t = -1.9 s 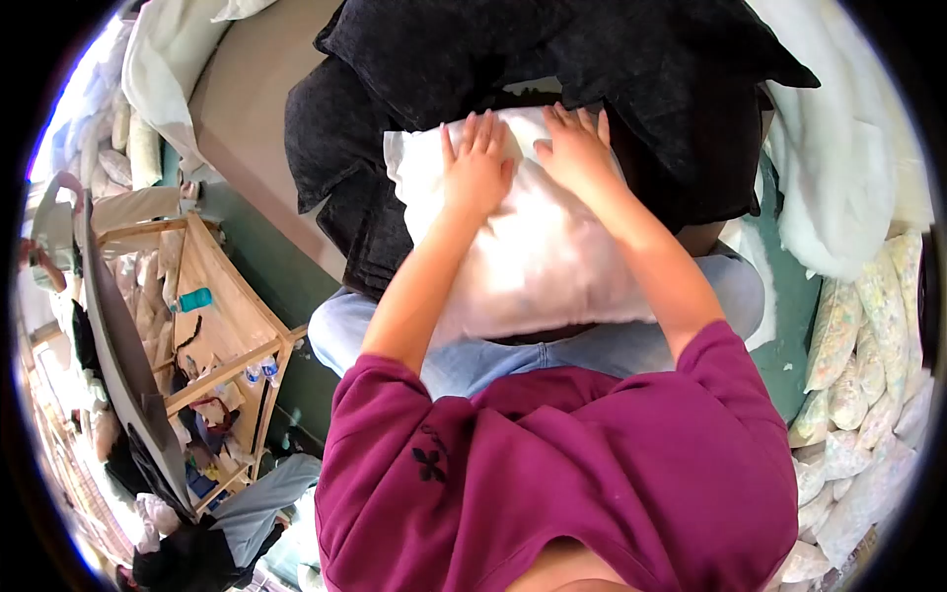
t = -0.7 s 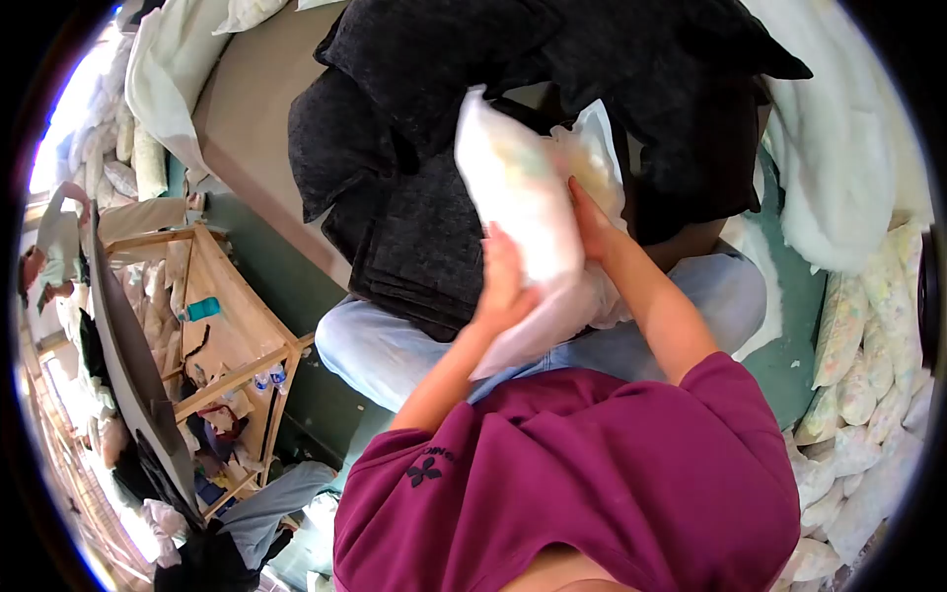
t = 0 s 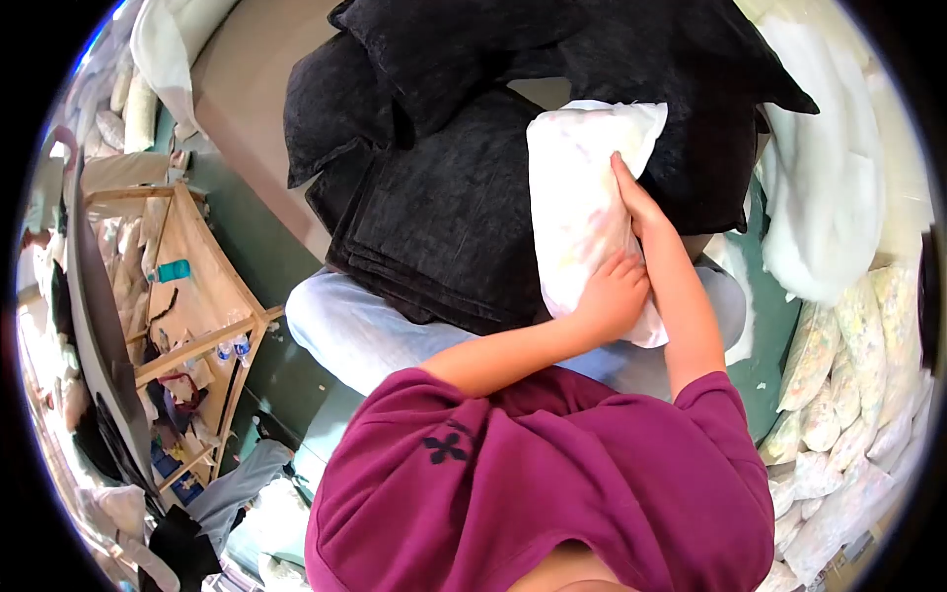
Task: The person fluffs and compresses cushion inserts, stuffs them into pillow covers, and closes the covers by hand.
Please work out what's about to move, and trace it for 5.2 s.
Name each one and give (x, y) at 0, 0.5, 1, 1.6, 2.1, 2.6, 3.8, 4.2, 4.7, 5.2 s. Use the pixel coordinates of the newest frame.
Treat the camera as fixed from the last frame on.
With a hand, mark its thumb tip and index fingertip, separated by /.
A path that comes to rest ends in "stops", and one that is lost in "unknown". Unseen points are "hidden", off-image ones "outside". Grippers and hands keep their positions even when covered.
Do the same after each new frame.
white cushion insert: (589, 215) (599, 234) (563, 190) (503, 201) (571, 199) (561, 230) (470, 248) (475, 295) (524, 255) (608, 221)
black velvet pillow cover: (451, 207) (451, 207) (454, 201) (428, 207) (449, 174) (553, 116) (592, 197) (577, 178) (600, 156) (606, 304)
left hand: (642, 300)/(646, 274) (537, 250)/(538, 235) (470, 222)/(464, 204) (449, 154)/(456, 148) (481, 200)/(472, 192) (470, 282)/(432, 252) (434, 179)/(437, 172) (437, 200)/(429, 180) (501, 294)/(491, 294) (616, 268)/(599, 257)
right hand: (611, 153)/(596, 168) (634, 195)/(627, 194) (575, 197)/(616, 159) (488, 203)/(474, 186) (489, 170)/(493, 157) (581, 136)/(589, 119) (530, 398)/(530, 339) (438, 223)/(439, 190) (510, 157)/(497, 161) (610, 231)/(624, 174)

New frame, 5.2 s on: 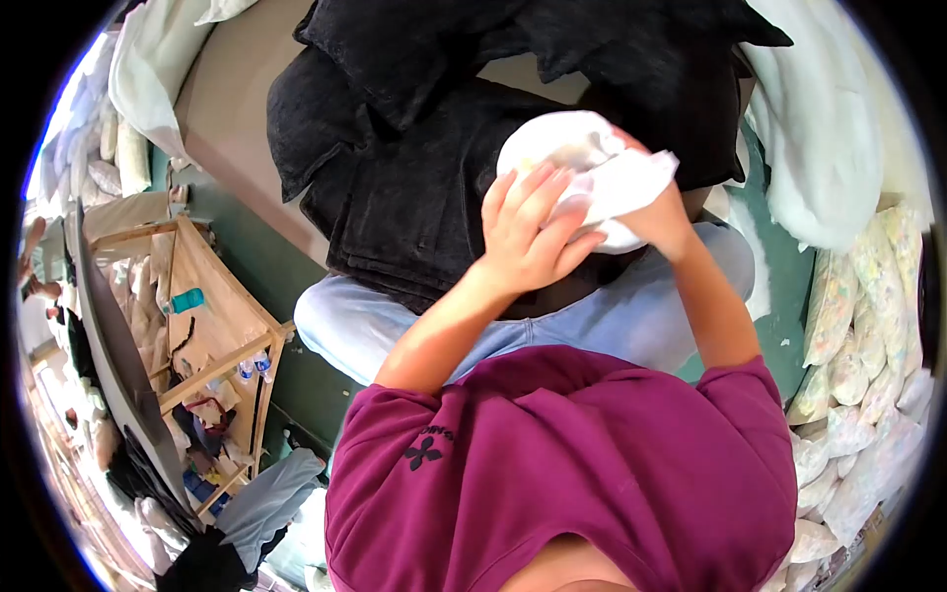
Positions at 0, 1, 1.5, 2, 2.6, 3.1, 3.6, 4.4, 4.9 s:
white cushion insert: (580, 178) (629, 170) (565, 197) (501, 202) (510, 216) (547, 204) (483, 225) (518, 203) (539, 211)
black velvet pillow cover: (599, 266) (563, 242) (505, 172) (477, 169) (490, 196) (517, 221) (503, 234) (503, 229) (552, 207)
left hand: (594, 224)/(573, 214) (559, 213)/(578, 195) (524, 266)/(518, 237) (474, 270)/(448, 248) (514, 294)/(481, 284) (589, 322)/(550, 314) (488, 266)/(455, 283) (483, 178)/(472, 179) (581, 239)/(570, 264)
right hand: (586, 189)/(592, 130) (648, 174)/(646, 137) (574, 210)/(564, 195) (496, 238)/(479, 201) (472, 274)/(468, 276) (492, 214)/(491, 204) (522, 276)/(521, 255) (526, 251)/(542, 237) (528, 220)/(531, 201)

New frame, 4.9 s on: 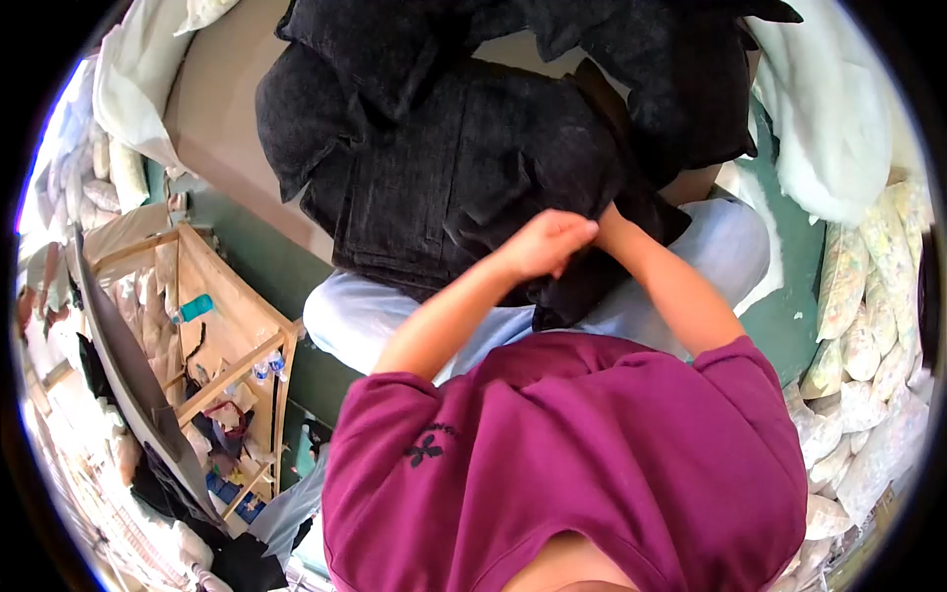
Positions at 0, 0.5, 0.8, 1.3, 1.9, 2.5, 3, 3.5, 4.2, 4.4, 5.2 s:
white cushion insert: (549, 198) (569, 204) (575, 201) (579, 198) (621, 203) hidden hidden hidden hidden hidden hidden
black velvet pillow cover: (562, 192) (579, 220) (581, 224) (578, 222) (582, 207) (580, 205) (580, 207) (577, 212) (572, 206) (568, 206) (561, 204)
left hand: (595, 227)/(584, 253) (522, 166)/(518, 187) (517, 168)/(524, 196) (528, 169)/(524, 187) (592, 213)/(581, 227) (579, 227)/(564, 246) (611, 173)/(602, 166) (623, 189)/(604, 189) (623, 196)/(625, 195) (551, 253)/(553, 246) (537, 262)/(530, 254)
right hand: (538, 206)/(540, 185) (534, 262)/(531, 256) (538, 254)/(539, 242) (534, 246)/(534, 237) (581, 253)/(588, 247) (590, 244)/(598, 244) (611, 204)/(621, 198) (638, 177)/(635, 177) (641, 170)/(649, 165) (639, 183)/(645, 174) (627, 168)/(630, 157)

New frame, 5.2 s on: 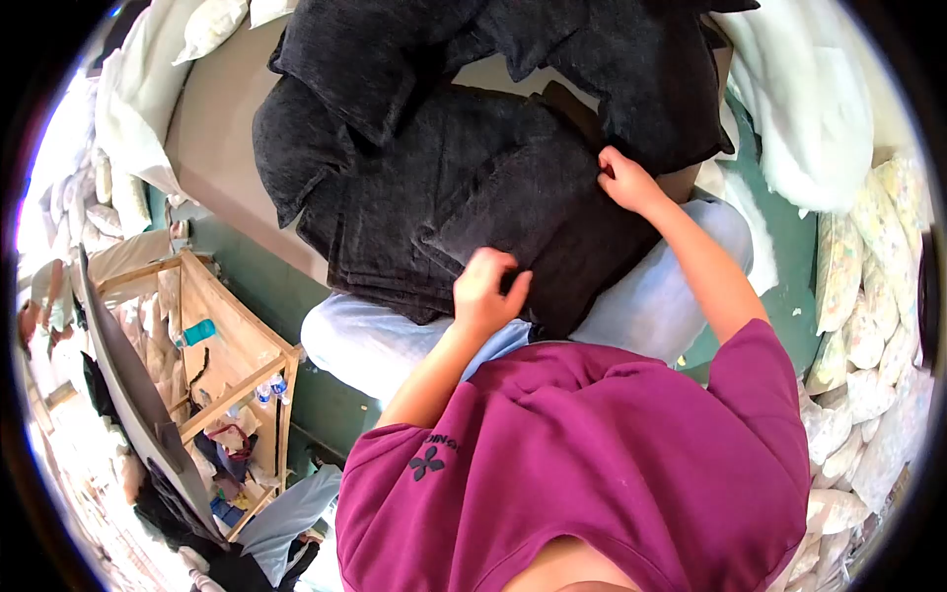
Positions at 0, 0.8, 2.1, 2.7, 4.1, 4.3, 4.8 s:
black velvet pillow cover: (536, 215) (444, 188) (395, 178) (232, 173) stops
white cushion insert: hidden hidden outside outside (371, 196) (425, 255) (428, 211)
left hand: (513, 271)/(505, 263) (387, 300)/(389, 291) (354, 233)/(355, 221) (243, 185)/(267, 196) (264, 206)/(272, 205) (272, 260)/(276, 257) (412, 264)/(368, 235)
right hand: (600, 177)/(602, 166) (579, 214)/(567, 216) (500, 197)/(504, 160) outside (502, 250)/(500, 236) (513, 287)/(509, 289) (465, 220)/(466, 166)

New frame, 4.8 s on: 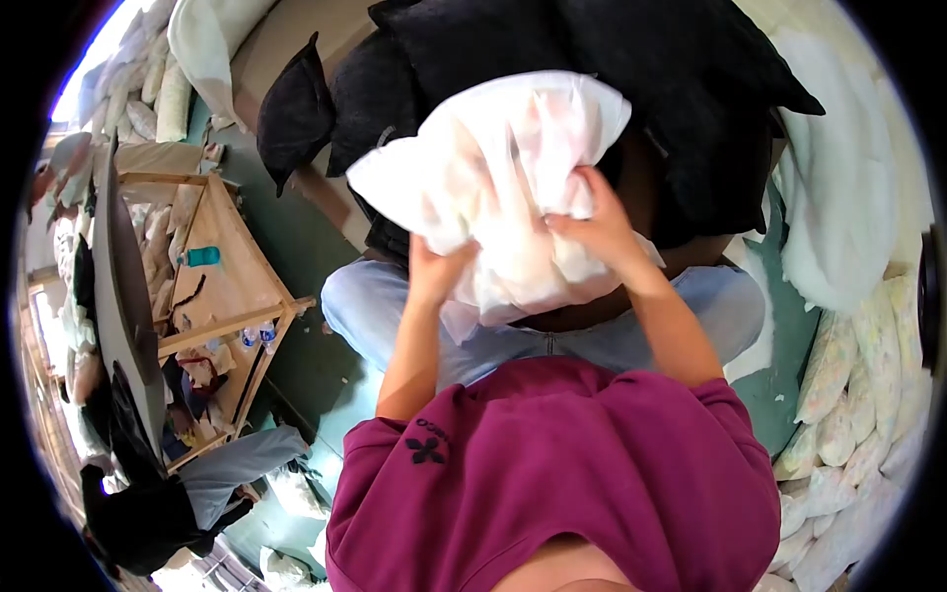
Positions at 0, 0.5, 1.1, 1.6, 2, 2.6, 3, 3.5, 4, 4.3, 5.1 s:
white cushion insert: (503, 200) (537, 211) (528, 196) (528, 217) (592, 195) (601, 206) (617, 242) (572, 190) (600, 181) (579, 184) (533, 272)
black velvet pillow cover: (480, 201) (480, 201) (480, 201) (480, 201) (480, 201) (480, 201) (480, 201) (468, 210) (460, 190) (450, 189) (529, 151)
left hand: (477, 243)/(440, 203) (516, 167)/(512, 129) (543, 152)/(539, 121) (456, 257)/(444, 228) (645, 246)/(640, 193) (633, 307)/(645, 282) (540, 233)/(533, 220) (483, 166)/(474, 174) (507, 164)/(497, 177) (491, 183)/(480, 191) (466, 270)/(420, 234)
right hand: (549, 216)/(561, 170) (585, 154)/(596, 118) (550, 133)/(558, 107) (546, 185)/(537, 170) (629, 155)/(601, 161) (612, 133)/(600, 158) (640, 198)/(627, 200) (555, 203)/(557, 148) (508, 146)/(510, 146) (518, 189)/(524, 135) (557, 199)/(562, 200)

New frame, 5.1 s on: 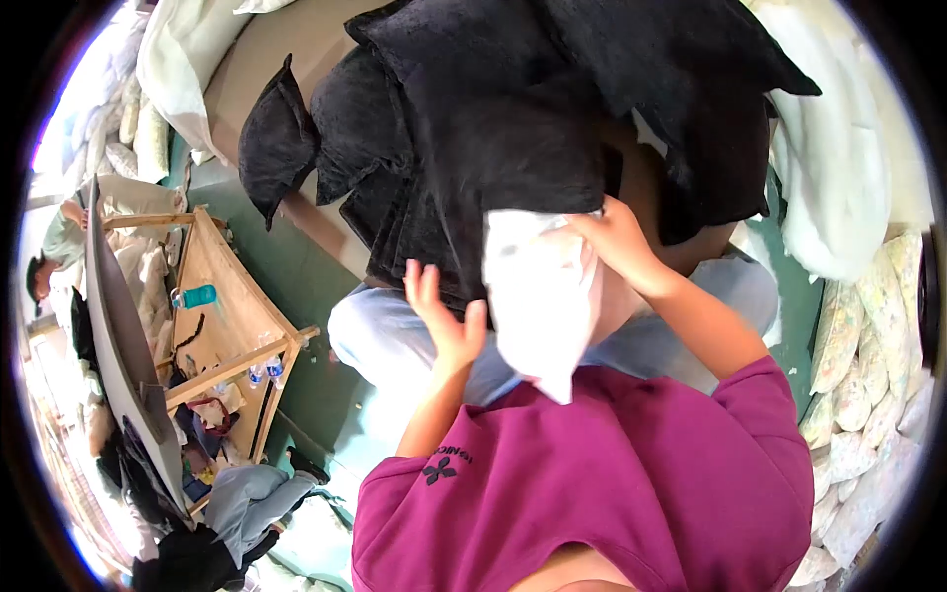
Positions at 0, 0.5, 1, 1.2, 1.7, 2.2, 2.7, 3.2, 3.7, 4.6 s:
white cushion insert: (547, 289) (603, 285) (551, 265) (520, 238) (550, 266) (650, 201) (658, 224) (648, 247) (572, 246) (565, 234)
black velvet pillow cover: (533, 163) (545, 175) (509, 166) (615, 208) (591, 168) (591, 168) (574, 247) (582, 243) (548, 227) (526, 244)
left hand: (482, 299)/(429, 267) (549, 263)/(539, 239) (495, 264)/(451, 227) (483, 313)/(498, 311) (546, 313)/(534, 301) (570, 249)/(551, 227) (586, 258)/(604, 243) (566, 275)/(562, 251) (541, 319)/(523, 295) (606, 322)/(574, 307)
right hand: (569, 213)/(573, 212) (664, 261)/(635, 248) (606, 246)/(585, 245) (580, 235)/(556, 265) (639, 307)/(573, 186) (658, 233)/(668, 178) (681, 243)/(675, 210) (664, 253)/(667, 237) (531, 249)/(529, 244) (530, 309)/(524, 302)

